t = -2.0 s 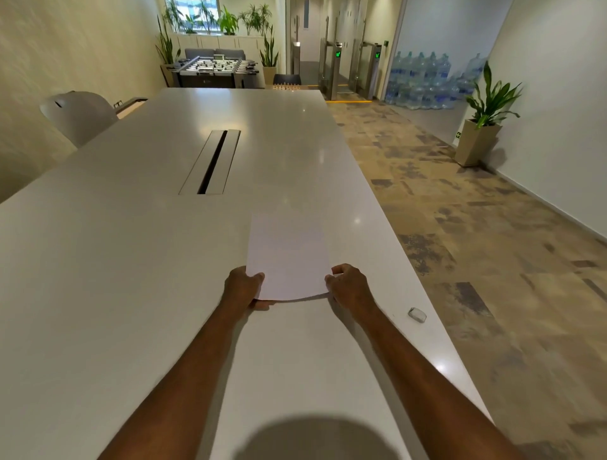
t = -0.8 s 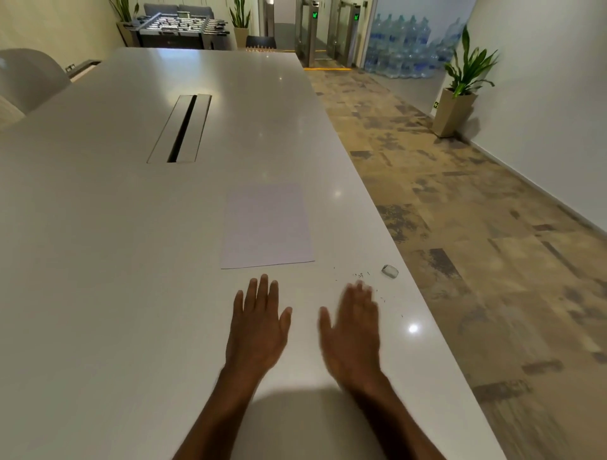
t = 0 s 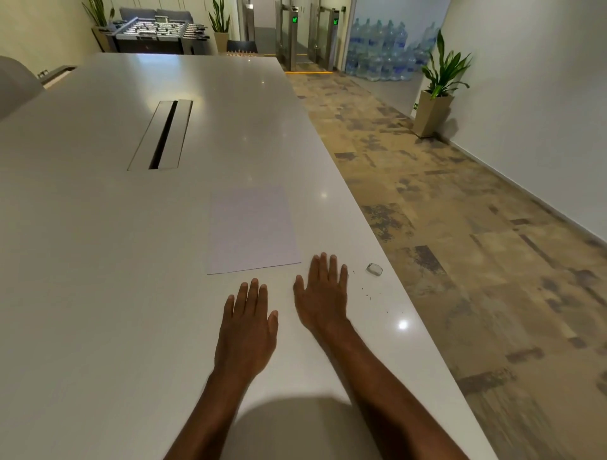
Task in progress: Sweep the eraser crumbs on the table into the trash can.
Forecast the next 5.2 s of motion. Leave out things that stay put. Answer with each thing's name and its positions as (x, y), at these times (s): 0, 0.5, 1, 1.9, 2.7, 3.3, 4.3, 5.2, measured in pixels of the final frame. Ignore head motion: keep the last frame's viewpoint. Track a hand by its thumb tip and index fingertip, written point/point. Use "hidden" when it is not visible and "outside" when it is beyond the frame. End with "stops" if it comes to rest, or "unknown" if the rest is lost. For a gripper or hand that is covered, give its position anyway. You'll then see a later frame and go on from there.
dark eraser crumbs: (367, 296) (366, 295) (371, 304) hidden (388, 341) hidden (390, 341) (388, 337)
left hand: (272, 312)/(258, 293) (285, 308)/(275, 286) (285, 310)/(273, 288) (281, 312)/(273, 290) (285, 315)/(274, 295) (339, 318)/(345, 300) (389, 313)/(394, 296) (391, 322)/(379, 294)
right hand: (306, 278)/(328, 258) (310, 283)/(331, 262) (318, 281)/(348, 263) (339, 300)/(377, 281) (379, 365)/(397, 329) (357, 371)/(363, 329) outside/(338, 417) (391, 333)/(397, 303)

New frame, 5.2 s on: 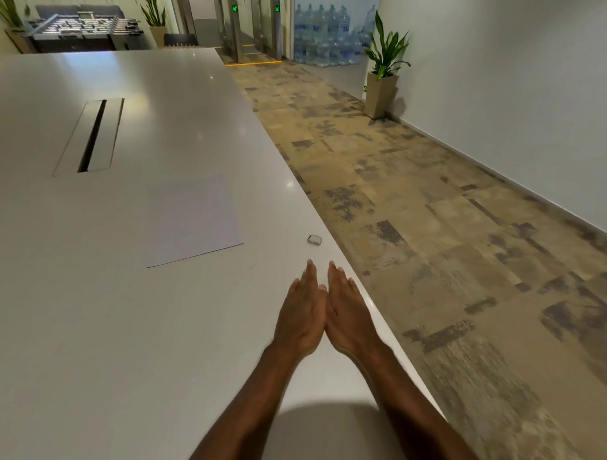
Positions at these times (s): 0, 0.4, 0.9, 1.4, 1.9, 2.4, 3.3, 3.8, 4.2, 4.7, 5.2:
left hand: (319, 280)/(312, 259) (310, 285)/(306, 261) (270, 266)/(274, 248) (264, 291)/(262, 275) (269, 292)/(268, 276) (278, 299)/(272, 278) (318, 284)/(308, 264) (426, 261)/(411, 248) (394, 290)/(384, 287) (366, 324)/(359, 323) (349, 341)/(338, 340)
right hand: (324, 291)/(331, 265) (346, 339)/(365, 308) (279, 392)/(283, 343) (305, 351)/(315, 309) (318, 299)/(321, 271) (343, 338)/(368, 305) (394, 261)/(382, 249) (418, 309)/(410, 303) (418, 309)/(413, 305) (395, 327)/(393, 322) (381, 344)/(385, 342)

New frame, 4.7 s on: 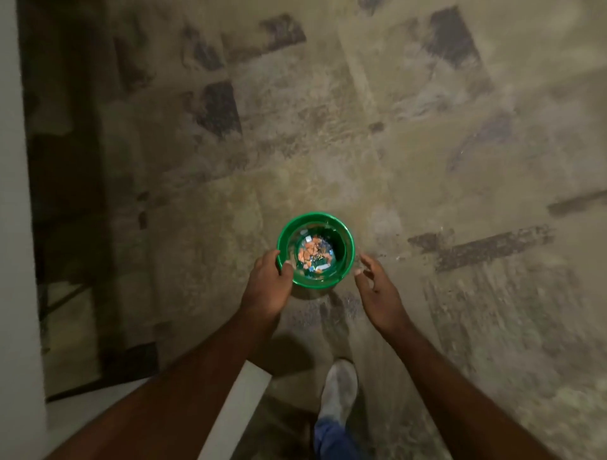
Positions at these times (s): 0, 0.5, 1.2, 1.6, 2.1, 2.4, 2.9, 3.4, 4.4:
green plastic trash can: (316, 250) (315, 251) (328, 263) (338, 270) hidden hidden hidden hidden hidden
left hand: (286, 262)/(280, 252) (284, 264)/(272, 256) (281, 271)/(282, 272) (208, 310)/(213, 314) unknown
right hand: (358, 271)/(361, 254) (347, 272)/(361, 263) (359, 304)/(367, 298) (446, 366)/(463, 345) unknown

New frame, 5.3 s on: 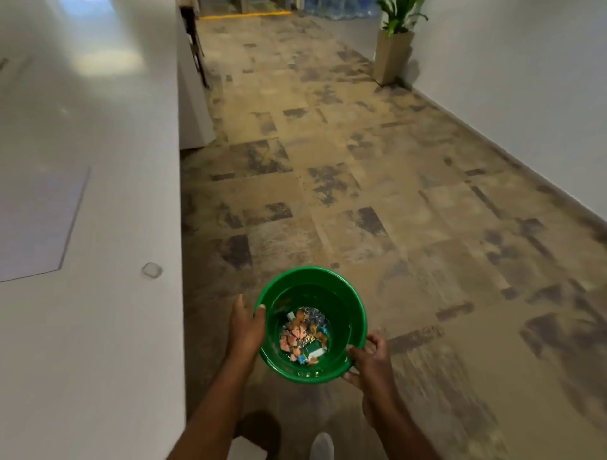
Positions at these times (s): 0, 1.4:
green plastic trash can: (311, 324) (306, 340)
left hand: (263, 308)/(246, 297) (285, 353)/(282, 344)
right hand: (351, 350)/(361, 335) (328, 353)/(331, 341)

